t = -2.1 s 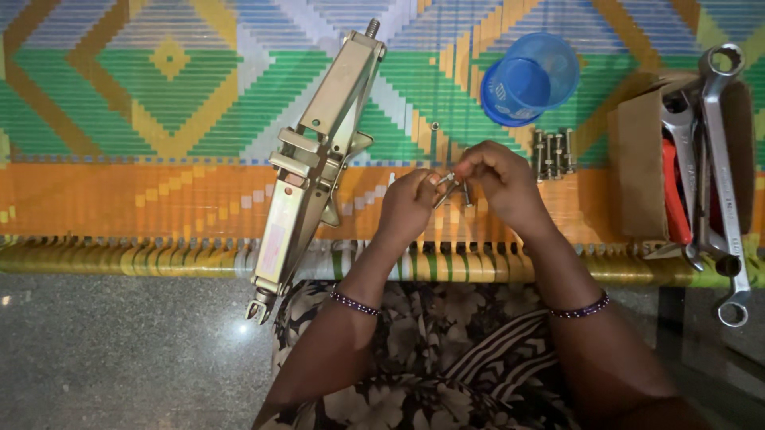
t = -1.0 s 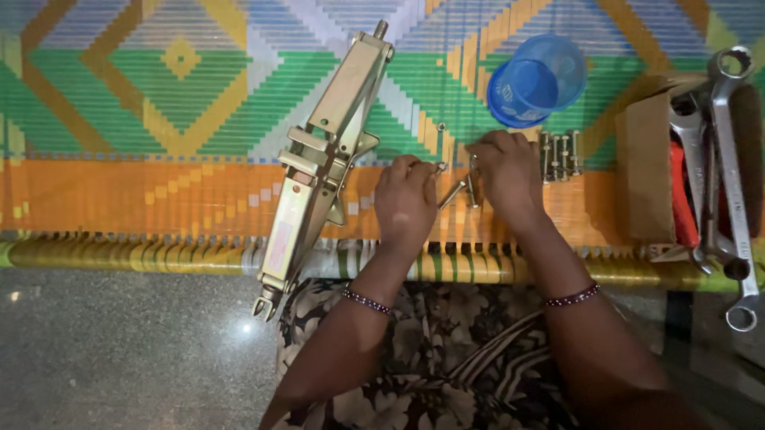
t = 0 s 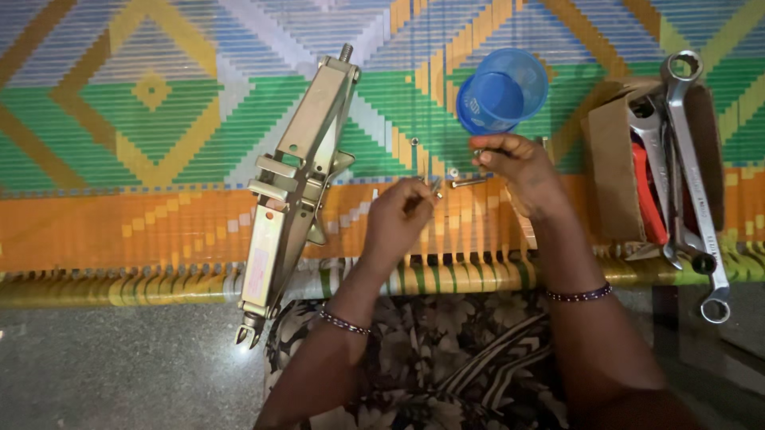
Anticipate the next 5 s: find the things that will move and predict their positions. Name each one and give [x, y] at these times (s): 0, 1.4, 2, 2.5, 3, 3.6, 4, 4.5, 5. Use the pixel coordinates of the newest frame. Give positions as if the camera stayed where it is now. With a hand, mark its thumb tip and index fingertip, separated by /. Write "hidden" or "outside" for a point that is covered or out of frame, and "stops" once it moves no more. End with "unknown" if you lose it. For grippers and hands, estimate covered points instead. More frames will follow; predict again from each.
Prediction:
steel bolt: [432, 192] [437, 200] [434, 201] [433, 213] [440, 215] [442, 205] [448, 197] stops
left hand: [430, 200]/[431, 194] [424, 193]/[429, 198] [423, 196]/[428, 196] [432, 206]/[434, 225] [436, 212]/[439, 228] [437, 203]/[440, 223] [442, 205]/[448, 202] [442, 209]/[440, 205] [442, 200]/[449, 216]
right hand: [482, 157]/[477, 143] [447, 183]/[444, 179] [443, 191]/[442, 188] [451, 203]/[448, 198] [457, 206]/[460, 206] [465, 198]/[450, 179] [462, 192]/[454, 184] [459, 194]/[453, 188] [460, 198]/[453, 192]

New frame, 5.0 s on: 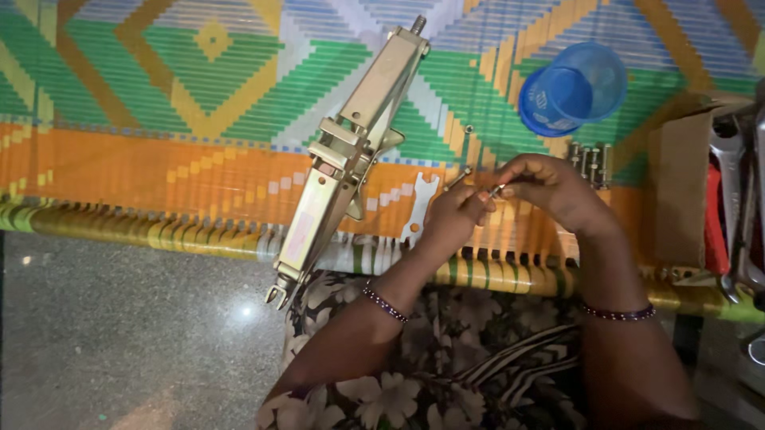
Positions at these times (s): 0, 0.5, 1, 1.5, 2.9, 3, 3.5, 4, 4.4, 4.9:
steel bolt: [493, 193] [491, 185] [460, 169] [477, 181] [477, 181] [486, 187] [481, 185] [472, 189] [483, 189] [482, 189]
steel bolt: [466, 142] [466, 142] hidden hidden [510, 220] [509, 219] [522, 214] [534, 208] [543, 204] hidden
left hand: [489, 190]/[492, 208] [477, 192]/[487, 191] [461, 175]/[449, 169] [475, 187]/[470, 180] [470, 190]/[467, 186] [476, 199]/[479, 197] [478, 195]/[475, 185] [473, 199]/[468, 194] [479, 192]/[483, 184] [468, 201]/[474, 187]
right hand: [508, 189]/[502, 182] [509, 168]/[505, 161] [473, 160]/[462, 136] [505, 139]/[499, 130] [511, 196]/[502, 190] [510, 195]/[501, 180] [497, 190]/[487, 181] [483, 187]/[479, 181] [544, 183]/[549, 185] [515, 186]/[519, 170]

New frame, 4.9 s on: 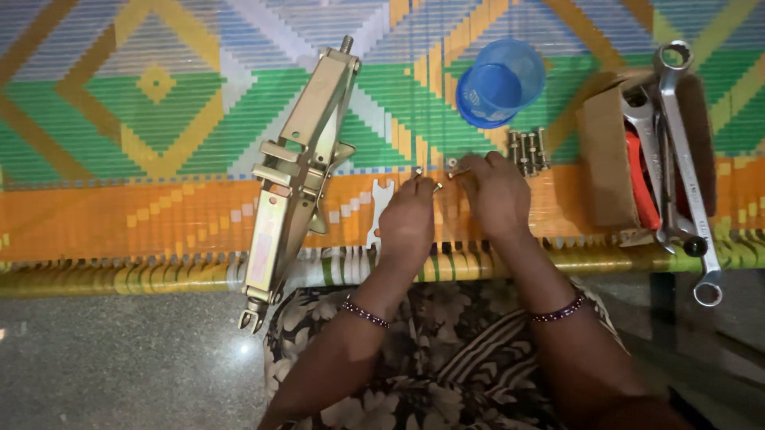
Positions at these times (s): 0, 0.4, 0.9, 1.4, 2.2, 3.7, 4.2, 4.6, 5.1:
steel bolt: [435, 188] [440, 182] [421, 176] [433, 178] [441, 185] [439, 183] [431, 179] [402, 166] [425, 172]
left hand: [424, 201]/[427, 186] [427, 207]/[439, 177] [427, 186]/[425, 158] [424, 181]/[420, 178] [431, 184]/[429, 187] [424, 183]/[425, 183] [414, 184]/[419, 181] [397, 176]/[395, 176] [419, 186]/[416, 189]
right hand: [463, 180]/[465, 165] [460, 180]/[453, 168] [459, 177]/[456, 167] [450, 178]/[443, 163] [452, 171]/[440, 182] [476, 188]/[452, 179] [476, 183]/[459, 180] [454, 167]/[450, 163] [451, 169]/[450, 161]

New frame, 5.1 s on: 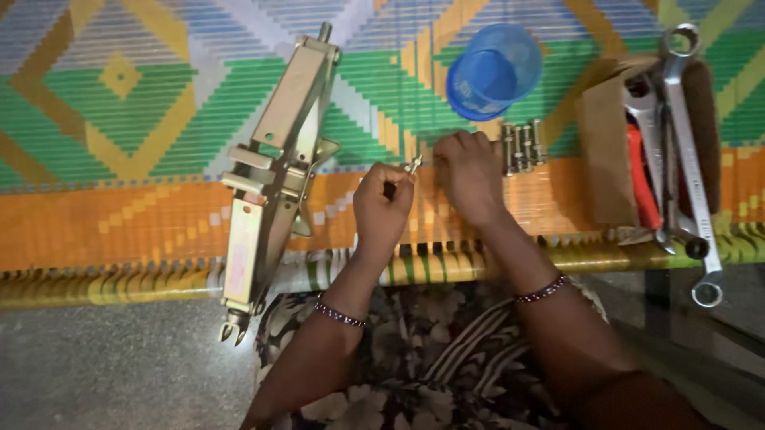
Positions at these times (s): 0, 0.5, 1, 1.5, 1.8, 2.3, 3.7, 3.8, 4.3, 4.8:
steel bolt: [402, 168] [402, 168] [402, 168] [402, 168] [402, 168] [402, 168] [404, 168] [400, 170] [395, 161] [381, 159]
steel bolt: [412, 166] [421, 174] [426, 184] [425, 197] [425, 204] [425, 204] [425, 204] [425, 204] [425, 204] [414, 184]
steel bolt: hidden [447, 169] [447, 169] [447, 169] [447, 169] [447, 169] [443, 144] [468, 115] [492, 98] [492, 98]
small metal washer: [441, 156] [441, 156] [441, 156] [474, 118] [481, 103] [497, 72] [484, 85] stops
left hand: [406, 180]/[403, 184] [419, 184]/[414, 184] [424, 194]/[416, 195] [424, 199]/[416, 197] [414, 185]/[408, 186] [400, 176]/[399, 173] [396, 175]/[394, 166] [400, 180]/[395, 171] [388, 174]/[389, 156] [378, 164]/[376, 142]
right hand: [440, 161]/[439, 154] [493, 115]/[489, 114] [505, 121]/[489, 112] [465, 138]/[463, 135] [472, 125]/[473, 119] [498, 94]/[497, 75] [457, 151]/[450, 144] [473, 125]/[472, 118] [432, 189]/[440, 178] [418, 190]/[415, 177]

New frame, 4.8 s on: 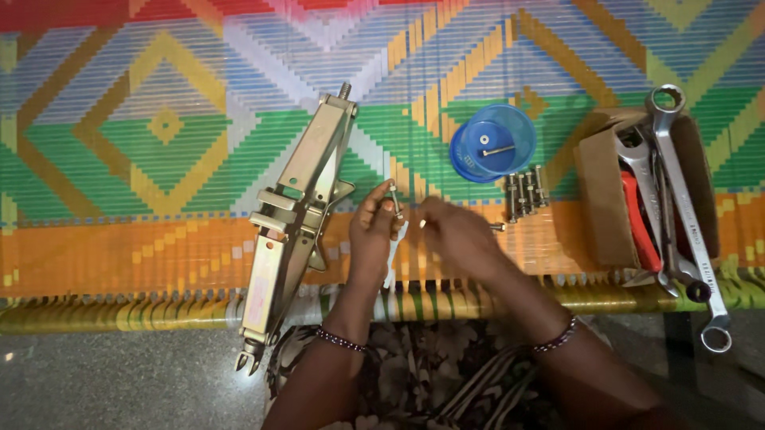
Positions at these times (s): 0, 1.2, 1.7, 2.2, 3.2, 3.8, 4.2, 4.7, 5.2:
steel bolt: [394, 199] [412, 211] [414, 206] [411, 204] [472, 142] [472, 142] [472, 142] hidden hidden
steel bolt: [424, 223] [494, 162] [494, 162] [494, 162] [494, 162] [494, 162] [494, 162] hidden hidden
steel bolt: [496, 227] [470, 223] [485, 153] [474, 149] [474, 149] [474, 149] [474, 149] hidden hidden
left hand: [391, 203]/[390, 182] [414, 213]/[409, 193] [417, 216]/[414, 204] [414, 215]/[414, 202] [412, 210]/[412, 206] [395, 208]/[397, 198] [386, 219]/[391, 208] [414, 263]/[395, 219] [406, 289]/[396, 249]
right hand: [428, 228]/[426, 216] [467, 225]/[472, 215] [489, 155]/[491, 144] [481, 163]/[482, 156] [512, 142]/[512, 126] [441, 226]/[423, 203] [479, 261]/[469, 238] [453, 280]/[460, 237] [461, 275]/[465, 234]

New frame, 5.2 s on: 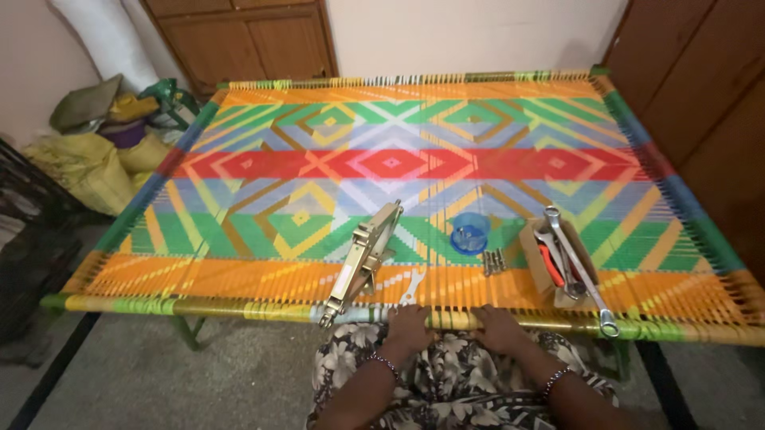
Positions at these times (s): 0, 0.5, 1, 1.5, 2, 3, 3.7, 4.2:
blue plastic cup: [469, 234] [469, 234] [469, 234] [469, 234] [484, 259] [464, 298] [463, 305] [463, 305]
steel bolt: hidden hidden hidden hidden [474, 262] [453, 302] hidden hidden
steel bolt: hidden hidden hidden hidden [489, 269] [469, 310] hidden hidden
small metal washer: hidden hidden hidden hidden [483, 257] [461, 295] hidden hidden
left hand: [434, 335]/[427, 309] [441, 327]/[430, 323] [436, 323]/[429, 292] [445, 320]/[440, 292] [445, 309]/[440, 282] [444, 300]/[444, 278] [446, 290]/[449, 286] [451, 298]/[454, 295]
right hand: [472, 335]/[473, 308] [474, 342]/[477, 314] [483, 329]/[490, 300] [497, 295]/[494, 270] [487, 284]/[478, 269] [494, 289]/[506, 293] [464, 292]/[459, 295] [464, 291]/[462, 279]

